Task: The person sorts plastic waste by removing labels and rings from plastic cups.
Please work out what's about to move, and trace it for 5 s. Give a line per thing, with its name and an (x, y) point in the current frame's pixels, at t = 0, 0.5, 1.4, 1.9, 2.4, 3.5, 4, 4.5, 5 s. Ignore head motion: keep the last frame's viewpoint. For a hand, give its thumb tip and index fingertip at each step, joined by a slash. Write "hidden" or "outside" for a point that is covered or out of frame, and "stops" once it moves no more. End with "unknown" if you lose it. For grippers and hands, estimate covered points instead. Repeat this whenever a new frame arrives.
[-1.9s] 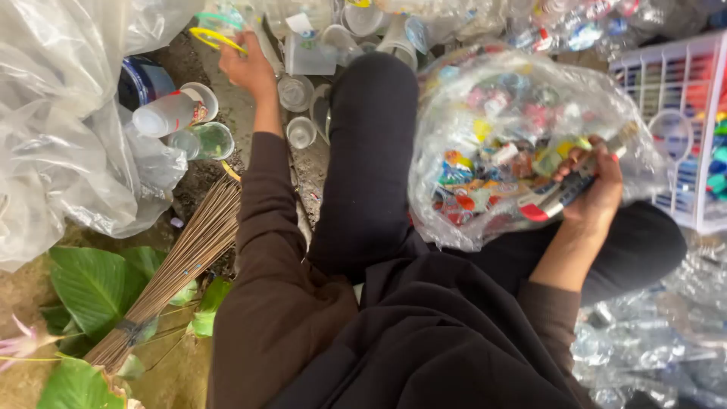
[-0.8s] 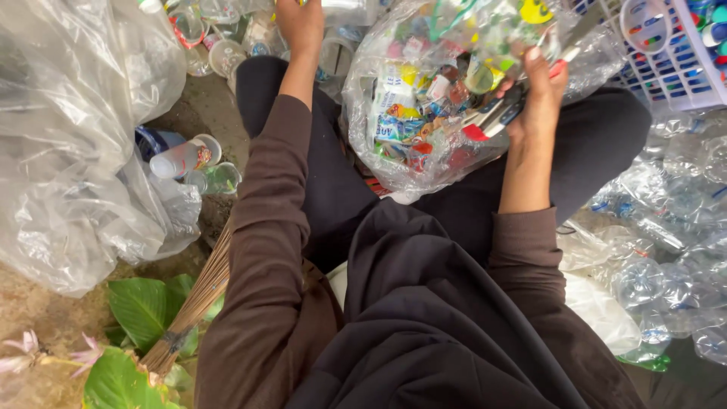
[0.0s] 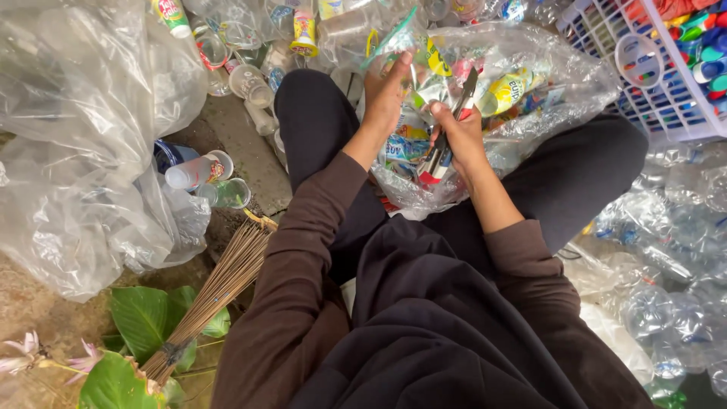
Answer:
clear plastic cup with green rim and yellow label: (418, 59) (422, 74) (425, 64) (454, 93) (440, 100) (410, 89) (408, 91) (407, 93) (420, 100)
utility knife with red, white and black handle: (448, 134) (467, 123) (490, 124) (496, 97) (480, 106) (449, 140) (441, 149) (459, 141) (479, 141)
left hand: (407, 62)/(405, 53) (442, 96)/(424, 49) (440, 106)/(403, 39) (443, 118)/(435, 63) (411, 72)/(439, 73) (382, 72)/(409, 60) unknown
right hand: (436, 107)/(439, 103) (430, 122)/(458, 81) (483, 91)/(481, 90) (472, 95)/(484, 86) (466, 99)/(473, 87) (416, 119)/(432, 94) (439, 118)/(424, 101) (460, 111)/(451, 93) (488, 108)/(485, 89)

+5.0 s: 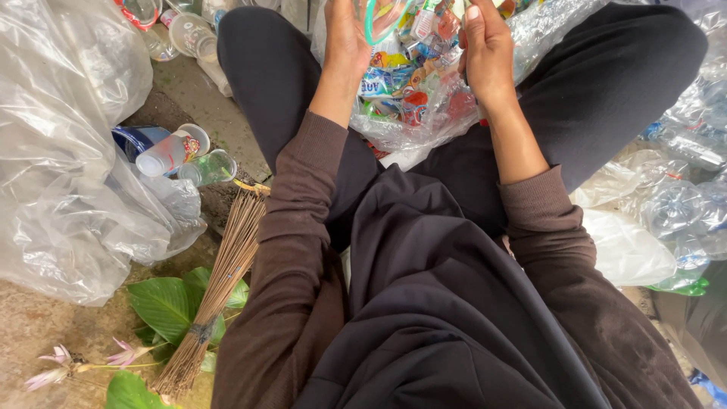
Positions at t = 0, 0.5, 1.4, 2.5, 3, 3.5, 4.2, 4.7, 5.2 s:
clear plastic cup with green rim and yellow label: (384, 18) (368, 16) (390, 13) (359, 12) (385, 13) outside outside outside (366, 1)
utility knife with red, white and black handle: (467, 59) (460, 43) (435, 46) hidden (440, 31) (433, 27) (417, 44) (417, 48) (423, 48)
left hand: outside outside outside outside outside (379, 7)/outside outside outside/(377, 10) outside
right hand: (473, 10)/outside (458, 43)/(466, 48) (432, 22)/outside (473, 25)/(461, 2) (432, 33)/outside (426, 23)/outside (405, 53)/outside (407, 51)/outside (429, 26)/outside

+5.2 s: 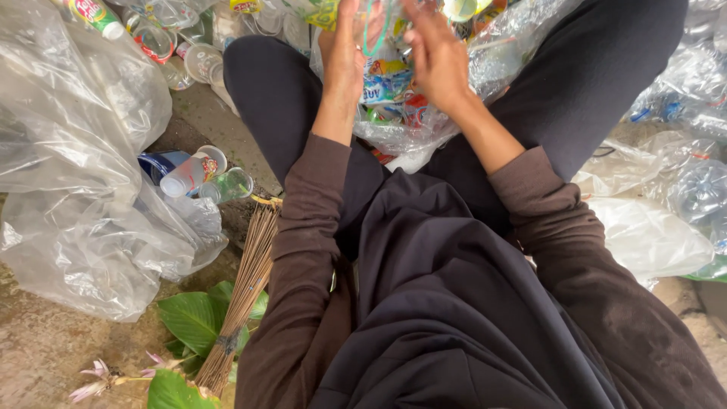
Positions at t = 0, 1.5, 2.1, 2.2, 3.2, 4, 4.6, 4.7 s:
clear plastic cup with green rim and yellow label: (350, 16) (395, 27) (401, 37) (402, 37) (399, 46) (399, 46) (384, 34) (379, 13)
utility knife with red, white and black handle: (409, 55) (471, 66) (428, 52) (433, 56) hidden hidden (428, 48) (433, 56)
left hand: (352, 5)/(369, 3) (416, 31)/(404, 27) (391, 28)/(397, 12) (388, 25)/(397, 12) (394, 26)/(391, 26) (384, 25)/(381, 23) (394, 29)/(392, 21) (394, 20)/(394, 24)
right hand: (413, 33)/(406, 1) (463, 0)/(456, 9) (412, 44)/outside (423, 37)/outside (411, 39)/(408, 16) (418, 39)/(400, 7) (419, 36)/(405, 17) (419, 31)/(404, 12)

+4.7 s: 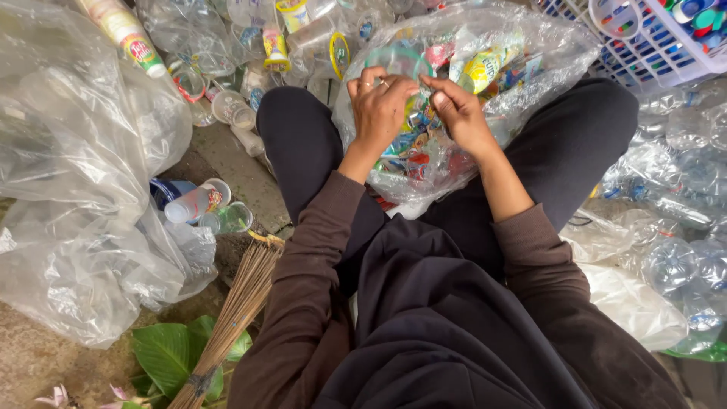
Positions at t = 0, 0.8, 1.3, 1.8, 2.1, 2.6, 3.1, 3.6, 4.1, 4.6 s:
clear plastic cup with green rim and yellow label: (402, 77) (407, 73) (396, 67) (397, 76) (397, 75) (396, 68) (395, 75) (394, 77) (390, 80) (387, 77)
utility knife with red, white and black handle: (443, 116) (445, 122) (437, 115) (450, 119) (452, 116) (456, 89) (450, 114) (457, 117) (449, 117) (453, 121)
left hand: (414, 84)/(414, 87) (392, 87)/(392, 106) (388, 75)/(395, 86) (389, 77)/(396, 93) (394, 78)/(392, 98) (394, 80)/(393, 96) (389, 78)/(389, 93) (379, 77)/(383, 85) (373, 80)/(381, 82) (374, 76)/(370, 88)
right hand: (433, 95)/(422, 79) (413, 115)/(407, 92) (415, 111)/(419, 73) (417, 106)/(414, 75) (415, 103)/(411, 76) (454, 84)/(448, 62) (431, 113)/(432, 71) (422, 107)/(416, 82) (426, 114)/(422, 80) (424, 103)/(415, 80)

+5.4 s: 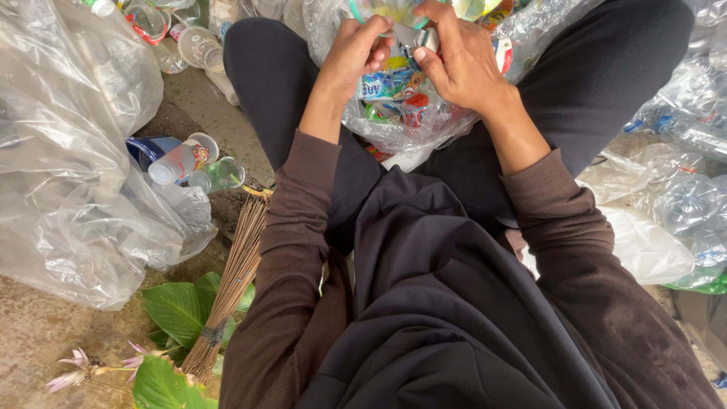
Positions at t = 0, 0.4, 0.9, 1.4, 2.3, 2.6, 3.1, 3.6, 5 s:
clear plastic cup with green rim and yellow label: (389, 11) (373, 11) (375, 10) (368, 8) (372, 10) (361, 9) (384, 14) (373, 12) (379, 12)
utility knife with red, white and black handle: (448, 45) (446, 50) (455, 46) (452, 58) (451, 52) (469, 41) (449, 44) (460, 40) (425, 36)
left hand: (386, 21)/(389, 44) (395, 21)/(391, 36) (395, 19)/(393, 29) (386, 15)/(389, 17) (381, 16)/(377, 29) (371, 21)/(367, 26) (374, 13)/(370, 35) (371, 19)/(364, 30) (388, 9)/(394, 39)
right hand: (420, 49)/(421, 8) (409, 45)/outside (413, 29)/(422, 7) (416, 49)/outside (422, 50)/outside (412, 36)/(406, 7) (417, 43)/(431, 7) (403, 47)/(402, 12) (409, 39)/(404, 13)

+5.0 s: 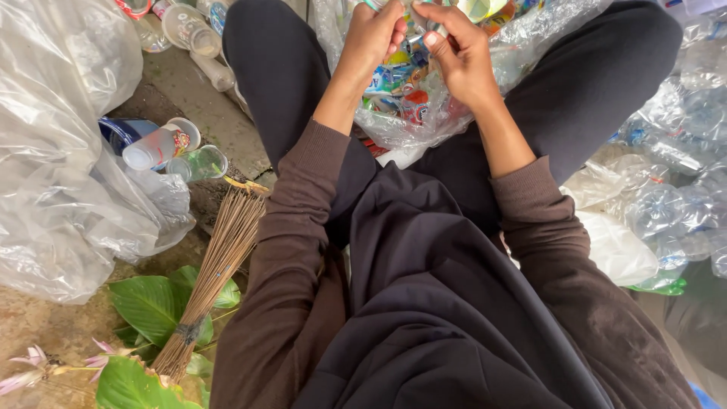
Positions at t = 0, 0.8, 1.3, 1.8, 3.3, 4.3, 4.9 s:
clear plastic cup with green rim and yellow label: (392, 6) (384, 3) (394, 4) (379, 3) (387, 14) (384, 13) (377, 8)
utility knife with red, white and black handle: (436, 34) (444, 32) (473, 61) hidden (478, 51) (479, 61) (457, 32)
left hand: (400, 3)/(403, 34) (399, 8)/(403, 30) (404, 13)/(407, 34) (376, 16)/(379, 35) (396, 32)/outside (408, 17)/outside (397, 12)/(396, 12)
right hand: (421, 35)/(417, 9) (435, 38)/outside (425, 32)/(422, 6) unknown

